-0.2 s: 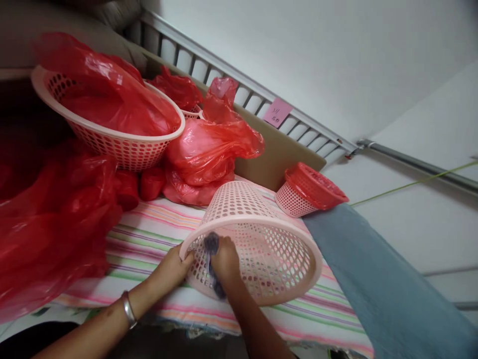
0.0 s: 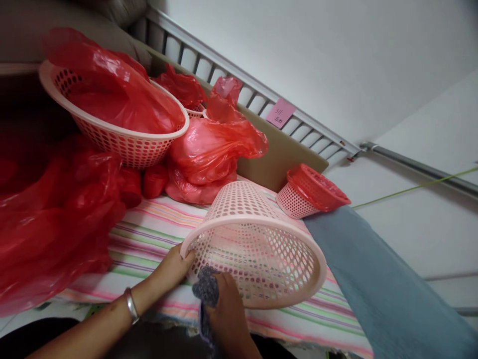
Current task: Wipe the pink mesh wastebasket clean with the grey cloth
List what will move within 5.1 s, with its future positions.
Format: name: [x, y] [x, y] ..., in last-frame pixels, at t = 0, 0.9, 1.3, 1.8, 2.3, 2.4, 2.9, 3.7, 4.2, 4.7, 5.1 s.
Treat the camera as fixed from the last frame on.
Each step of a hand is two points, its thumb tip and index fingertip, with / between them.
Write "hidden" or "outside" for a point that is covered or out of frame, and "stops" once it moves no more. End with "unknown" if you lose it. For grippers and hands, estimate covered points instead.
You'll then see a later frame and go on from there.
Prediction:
grey cloth: [206, 297] [218, 256] [219, 291] [213, 287] [208, 284] [208, 306] [218, 261] [213, 287] [212, 273] [212, 284] [212, 294]
left hand: [196, 250]/[202, 251] [204, 257]/[207, 258] [199, 253]/[201, 256] [201, 261]/[203, 265] [203, 261]/[205, 263] [204, 262]/[206, 261] [209, 268]/[209, 270] [208, 271]/[210, 269] [203, 270]/[205, 267] [204, 267]/[205, 255] [204, 268]/[208, 264]
right hand: [216, 298]/[211, 274] [218, 239]/[215, 231] [223, 293]/[218, 272] unknown

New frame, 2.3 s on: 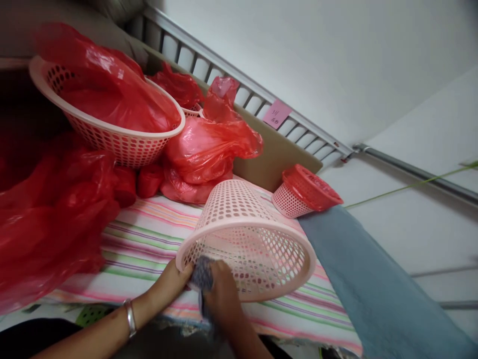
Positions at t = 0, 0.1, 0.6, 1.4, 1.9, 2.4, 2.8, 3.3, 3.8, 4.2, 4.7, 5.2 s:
grey cloth: [202, 282] [203, 304] [213, 260] [208, 286] [207, 271] [207, 282] [207, 292] [211, 263] [215, 258] [201, 299] [213, 253] [216, 259]
left hand: [198, 260]/[200, 262] [199, 260]/[201, 259] [203, 266]/[204, 269] [203, 269]/[205, 267] [198, 269]/[200, 266] [199, 266]/[200, 254] [199, 266]/[202, 262] [193, 263]/[198, 262] unknown
right hand: [214, 287]/[207, 267] [216, 313]/[208, 289] [215, 232]/[215, 223] [214, 293]/[208, 275] [211, 250]/[210, 239] unknown

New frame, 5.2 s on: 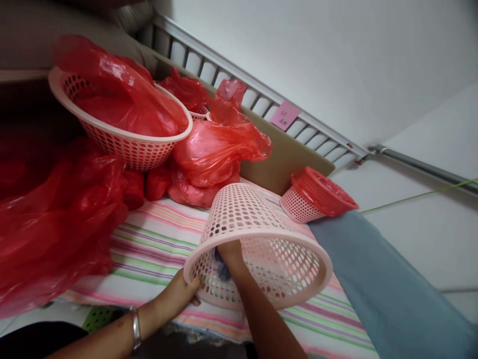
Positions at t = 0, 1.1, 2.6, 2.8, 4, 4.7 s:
pink mesh wastebasket: [254, 246] [251, 240] [259, 246] [258, 249] [251, 243] [262, 257]
grey cloth: [222, 265] hidden hidden [213, 294] [216, 272] [223, 264]
left hand: [205, 273]/[206, 277] [203, 267]/[206, 272] [213, 276]/[212, 266] [214, 280]/[216, 271] [198, 268]/[205, 264] [210, 277]/[212, 279]

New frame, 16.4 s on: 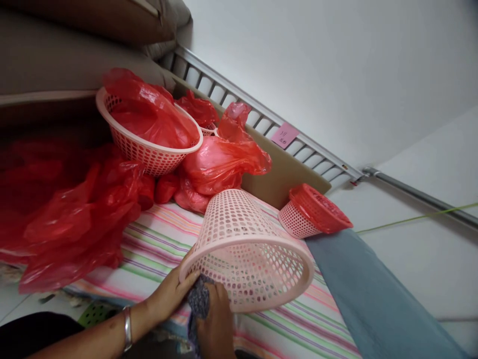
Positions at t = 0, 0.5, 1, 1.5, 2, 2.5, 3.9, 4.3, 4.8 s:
pink mesh wastebasket: hidden [244, 247] [244, 246] [264, 279] [254, 273] [253, 264] [249, 259] [250, 260] [238, 260]
grey cloth: [198, 304] [204, 286] [209, 270] [218, 305] [219, 284] hidden [221, 261] [210, 300] [206, 272]

